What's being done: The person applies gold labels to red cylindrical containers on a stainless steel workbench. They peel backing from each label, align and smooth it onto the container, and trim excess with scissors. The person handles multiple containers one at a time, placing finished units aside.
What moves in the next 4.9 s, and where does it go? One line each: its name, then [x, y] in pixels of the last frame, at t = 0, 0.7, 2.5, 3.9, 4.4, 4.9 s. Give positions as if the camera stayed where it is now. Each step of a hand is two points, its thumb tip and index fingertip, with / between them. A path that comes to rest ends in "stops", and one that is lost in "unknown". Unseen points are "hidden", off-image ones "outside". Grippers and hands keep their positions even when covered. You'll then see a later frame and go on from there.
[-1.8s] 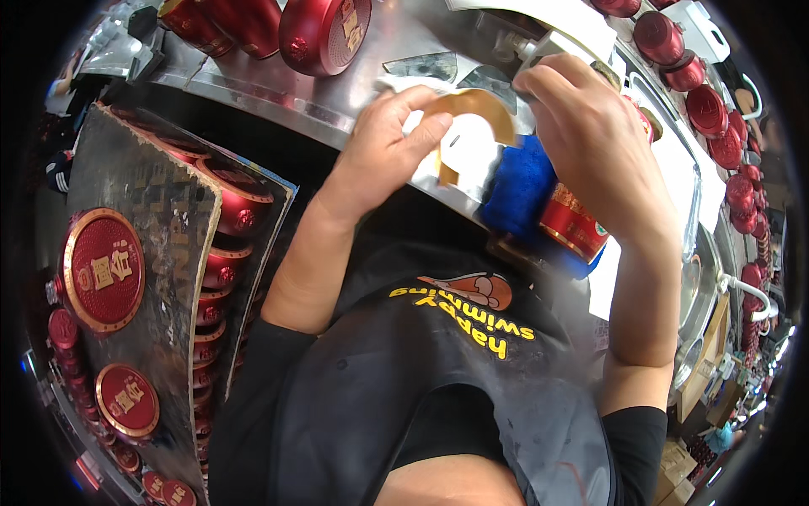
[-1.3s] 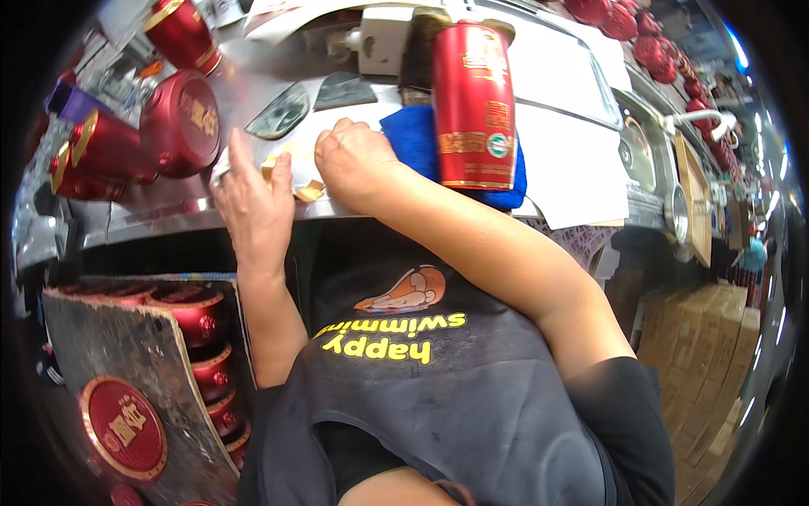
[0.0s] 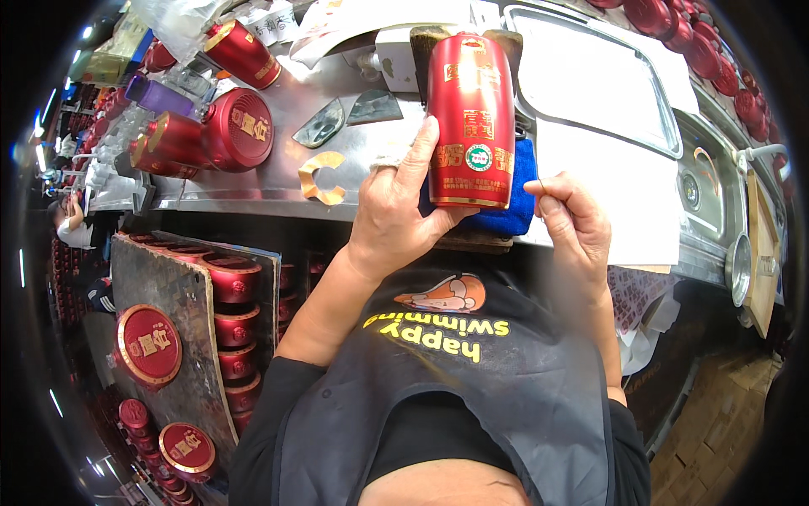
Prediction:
left hand: [474, 211]/[431, 120] [476, 206]/[444, 114] [476, 210]/[466, 124] [475, 217]/[444, 125] [475, 216]/[426, 125] [473, 218]/[422, 127]
right hand: [542, 198]/[528, 187] [555, 188]/[541, 180] [503, 192]/[517, 181] [529, 206]/[518, 195] [516, 212]/[509, 203] [516, 209]/[510, 202]

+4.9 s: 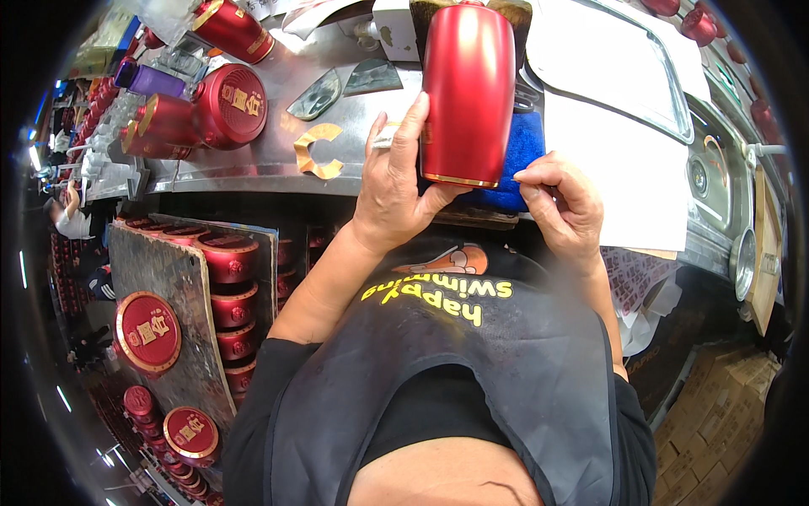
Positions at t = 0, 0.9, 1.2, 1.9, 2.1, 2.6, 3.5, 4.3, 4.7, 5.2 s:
red cylindrical bottle with gold print: [468, 96] [469, 98] [470, 97] [477, 83] [475, 79] [469, 80] [479, 92] stops
thin small label strip: [512, 180] [501, 183] [504, 184] [521, 179] [525, 179] [528, 177] [509, 181] [504, 185] [501, 186] [496, 186]
left hand: [478, 193]/[423, 97] [478, 195]/[415, 96] [480, 197]/[417, 94] [486, 178]/[420, 85] [483, 169]/[418, 84] [473, 164]/[421, 85] [481, 183]/[434, 93] [482, 193]/[435, 96] stops

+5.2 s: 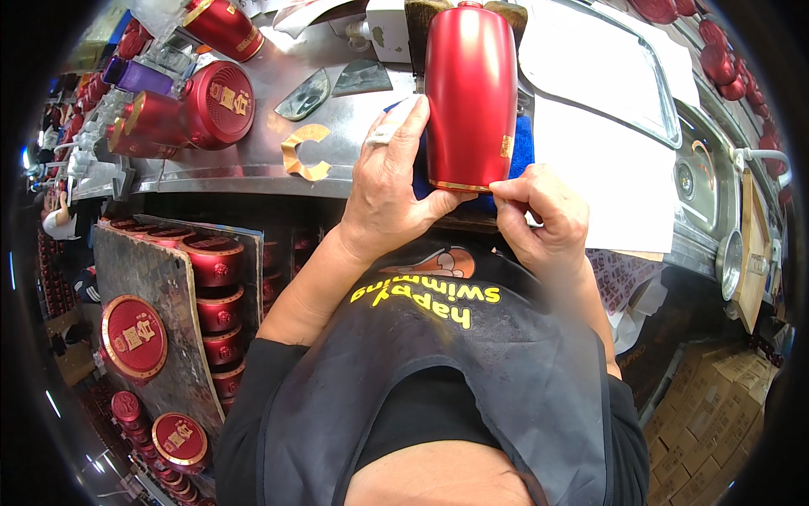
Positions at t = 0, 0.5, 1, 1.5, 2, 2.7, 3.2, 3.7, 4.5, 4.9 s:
thin small label strip: [487, 190] [486, 190] [485, 189] [484, 189] [484, 189] [506, 182] [528, 169] [404, 187] hidden hidden
left hand: [473, 198]/[424, 102] [474, 198]/[425, 103] [474, 197]/[425, 103] [473, 197]/[426, 104] [474, 198]/[425, 103] [473, 188]/[416, 99] [433, 184]/[431, 158] [368, 172]/[370, 172] [370, 143]/[357, 141] [282, 154]/[278, 154]
right hand: [505, 201]/[499, 190] [508, 197]/[498, 188] [507, 196]/[497, 187] [502, 199]/[499, 195] [505, 200]/[498, 194] [515, 189]/[510, 183] [525, 186]/[524, 165] [441, 198]/[430, 168] [657, 90]/[656, 87] [667, 66]/[663, 58]

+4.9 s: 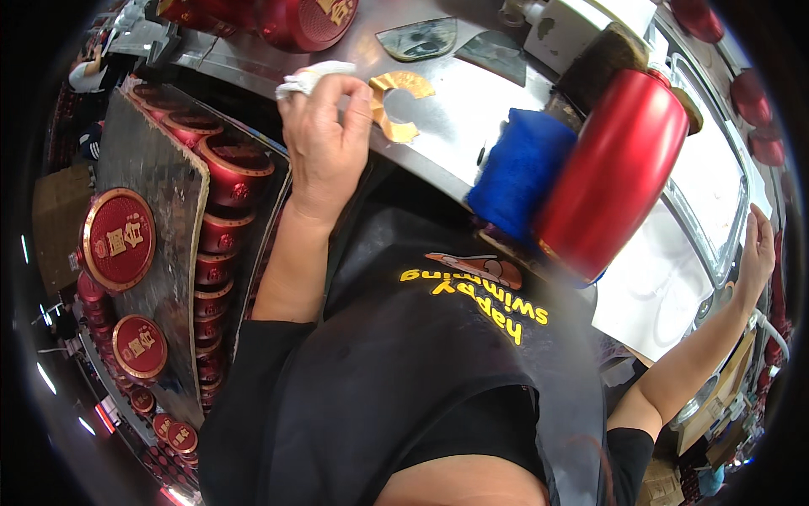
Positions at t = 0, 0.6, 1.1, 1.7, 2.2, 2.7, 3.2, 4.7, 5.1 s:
red cylindrical bottle with gold print: [613, 173] [613, 173] [616, 170] [620, 138] [575, 155] [578, 167] [571, 166] [582, 144] [623, 176]
gold C-shaped label: [394, 104] [400, 83] [387, 102] stops
left hand: [374, 94]/[368, 91] [386, 110]/[383, 102] [548, 254]/[612, 171] [581, 244]/[527, 54] [526, 244]/[536, 146] [531, 250]/[544, 150] [533, 259]/[557, 161] [538, 239]/[528, 104] [487, 215]/[483, 136]
right hand: [752, 217]/[753, 207] [736, 237]/[736, 230] [715, 251]/[716, 241] [693, 276]/[699, 266] [639, 213]/[641, 196] [639, 214]/[640, 202] [642, 199]/[646, 187] [718, 356]/[728, 347] [688, 396]/[695, 390]

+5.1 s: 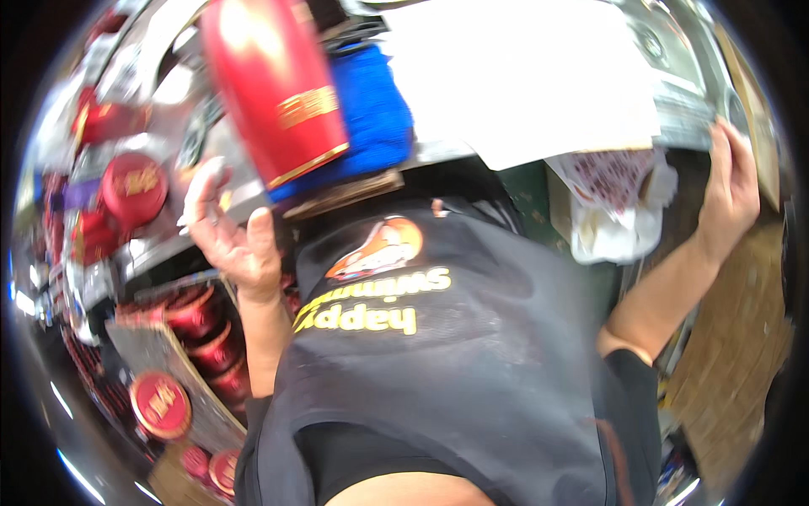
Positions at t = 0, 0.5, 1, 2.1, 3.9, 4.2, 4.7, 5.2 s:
gold C-shaped label: [209, 197] [209, 197] [209, 197] [209, 197] [209, 197] [209, 197] [210, 205] [189, 185]
left hand: [263, 207]/[207, 177] [322, 291]/[315, 291] [342, 320]/[340, 317] [181, 240]/[163, 251] [161, 199]/[158, 194] [180, 191]/[178, 184] [203, 210]/[194, 193] [189, 198]/[187, 192]
right hand: [718, 136]/[718, 121] [658, 95]/[650, 76] [453, 279]/[433, 266] [453, 153]/[431, 115] [408, 30]/[374, 13] [411, 22]/[378, 4] [467, 24]/[448, 7] [467, 16]/outside

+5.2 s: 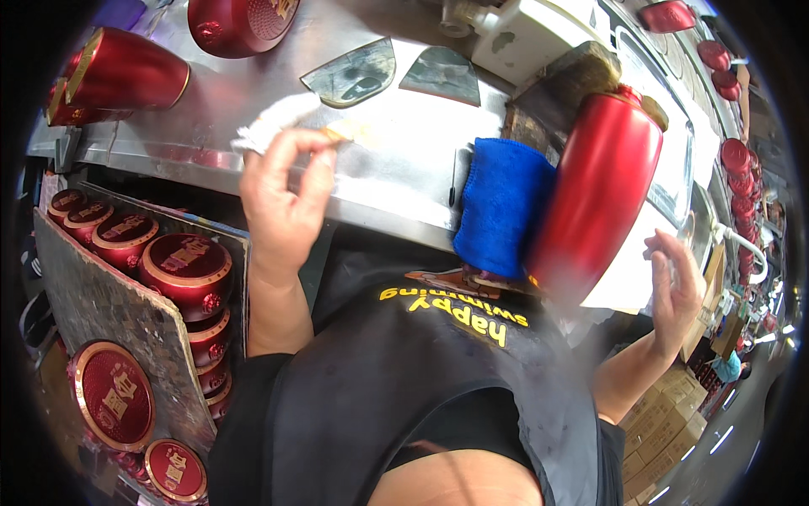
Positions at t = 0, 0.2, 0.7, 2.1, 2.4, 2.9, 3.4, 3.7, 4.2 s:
gold C-shaped label: [339, 133] [340, 67] [634, 68] [656, 149] stops
thin small label strip: hidden hidden hidden hidden hidden [675, 252] [639, 250] [639, 253] [643, 265]
left hand: [330, 151]/[330, 140] [300, 83]/[313, 53] [641, 34]/[640, 26] [730, 220]/[730, 203] [707, 246]/[717, 214] [675, 257]/[656, 243] [632, 261]/[617, 249] [628, 257]/[616, 242] [608, 285]/[611, 274]
right hand: [657, 252]/[659, 234] [681, 248]/[684, 220] [685, 225]/[662, 183] [698, 223]/[693, 217] [725, 247]/[725, 233] [682, 264]/[677, 249] [631, 266]/[637, 243] [673, 245]/[672, 233] [639, 284]/[627, 262]

